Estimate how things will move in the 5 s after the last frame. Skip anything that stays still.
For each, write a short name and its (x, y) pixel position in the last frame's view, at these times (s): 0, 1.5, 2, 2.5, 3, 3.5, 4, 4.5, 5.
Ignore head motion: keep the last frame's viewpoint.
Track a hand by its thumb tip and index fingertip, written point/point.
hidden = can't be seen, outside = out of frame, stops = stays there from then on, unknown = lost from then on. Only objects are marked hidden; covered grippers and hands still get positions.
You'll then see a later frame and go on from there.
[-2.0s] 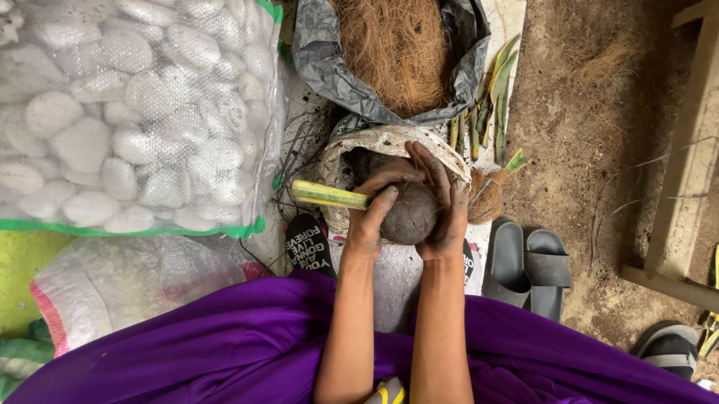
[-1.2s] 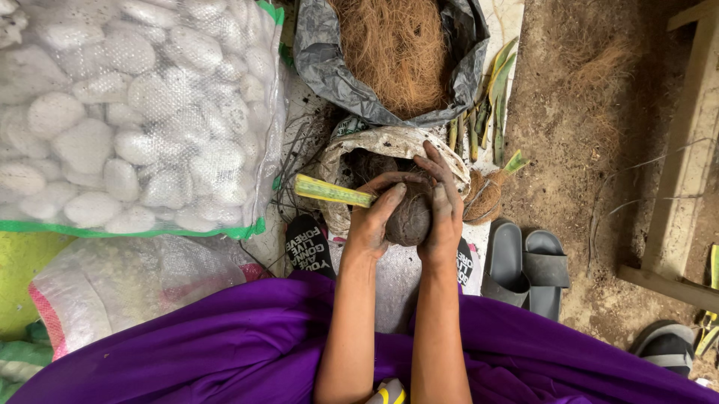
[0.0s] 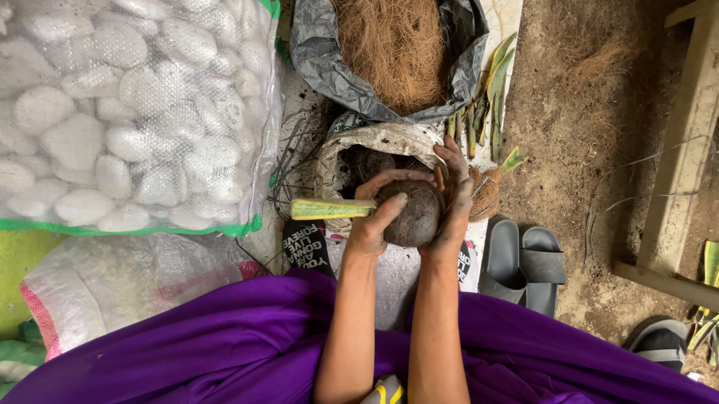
soil ball with snake plant leaf: (408, 212) (414, 196) (416, 208) (413, 215) (405, 207) (413, 213) (405, 210) (413, 214) (414, 210)
left hand: (401, 203)/(415, 179) (408, 180)/(398, 158) (424, 202)/(407, 160) (406, 232)/(370, 145) (398, 186)/(395, 167) (416, 190)/(392, 149) (397, 196)/(393, 156) (405, 193)/(379, 145) (410, 195)/(418, 174)
right hand: (471, 188)/(443, 154) (457, 191)/(431, 165) (476, 184)/(422, 145) (447, 193)/(415, 180) (446, 194)/(426, 151) (443, 183)/(410, 172) (468, 184)/(426, 143) (447, 197)/(414, 177) (474, 189)/(426, 150)

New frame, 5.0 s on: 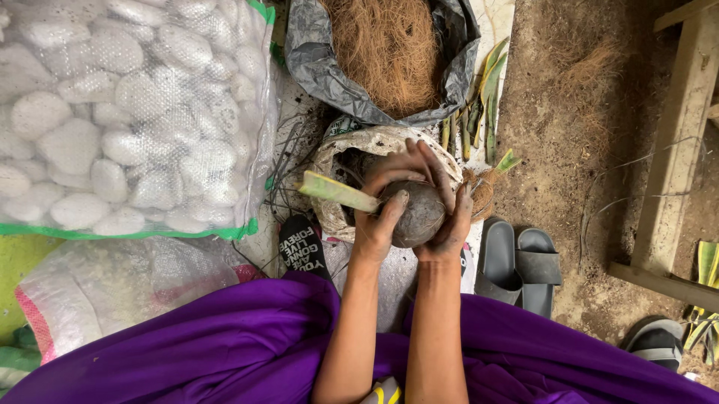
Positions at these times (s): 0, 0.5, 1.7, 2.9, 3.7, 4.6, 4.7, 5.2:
soil ball with snake plant leaf: (411, 212) (395, 211) (399, 214) (381, 172) (360, 164) (375, 164) (375, 164) (369, 165)
clump of brown coconut fiber: hidden hidden hidden (393, 49) (398, 52) (420, 61) (415, 60) (404, 53)
left hand: (406, 197)/(414, 177) (383, 182)/(402, 169) (392, 191)/(404, 176) (362, 151)/(367, 126) (340, 142)/(347, 116) (356, 142)/(368, 114) (354, 142)/(366, 113) (350, 141)/(364, 117)
right hand: (470, 190)/(422, 152) (421, 205)/(397, 181) (446, 181)/(413, 151) (435, 120)/(426, 109) (371, 79)/(395, 63) (450, 105)/(448, 98) (446, 110)/(444, 93) (419, 95)/(447, 36)

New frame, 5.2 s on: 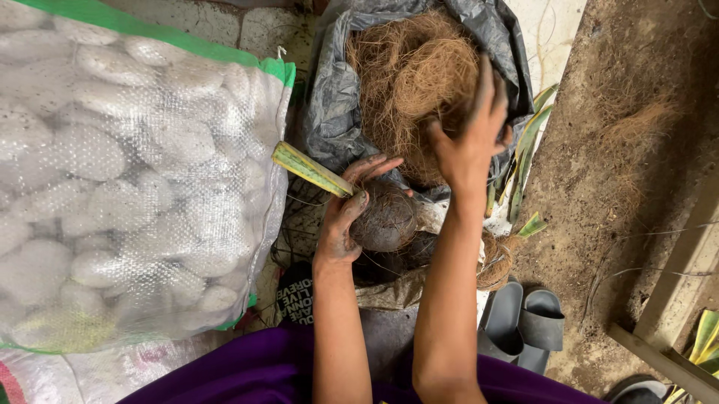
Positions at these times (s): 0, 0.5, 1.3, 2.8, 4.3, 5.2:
soil ball with snake plant leaf: (382, 218) (388, 225) (381, 242) (370, 271) (389, 250) (395, 268)
clump of brown coconut fiber: (436, 84) (528, 112) (508, 164) (464, 214) (408, 284) (396, 286)
left hand: (365, 195)/(382, 157) (371, 210)/(391, 165) (366, 216)/(381, 193) (378, 245)/(374, 219) (377, 247)/(390, 209) (375, 247)/(387, 214)
right hand: (444, 126)/(487, 68) (536, 137)/(551, 110) (530, 200)/(517, 170) (468, 220)/(476, 214) (448, 260)/(445, 257) (381, 289)/(429, 220)

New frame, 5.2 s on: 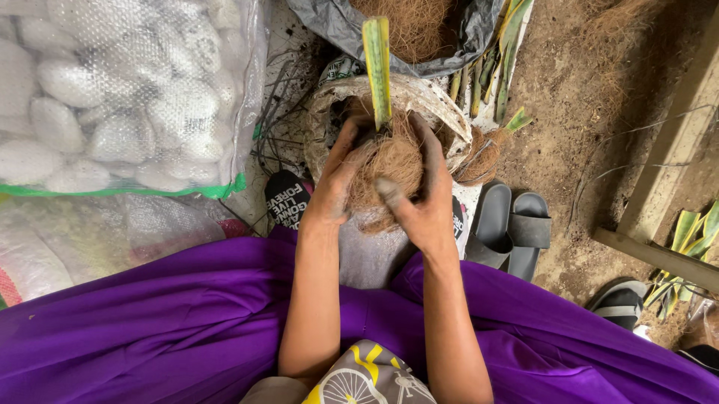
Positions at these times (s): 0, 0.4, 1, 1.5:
soil ball with snake plant leaf: (385, 168) (420, 159) (465, 156) (414, 160)
clump of brown coconut fiber: (388, 174) (407, 162) (430, 163) (389, 167)
left hand: (364, 148)/(374, 122) (367, 154)/(393, 136) (390, 223)/(382, 105) (396, 186)/(397, 172)
right hand: (372, 181)/(417, 113) (430, 162)/(443, 124) (511, 148)/(478, 120) (472, 147)/(445, 127)

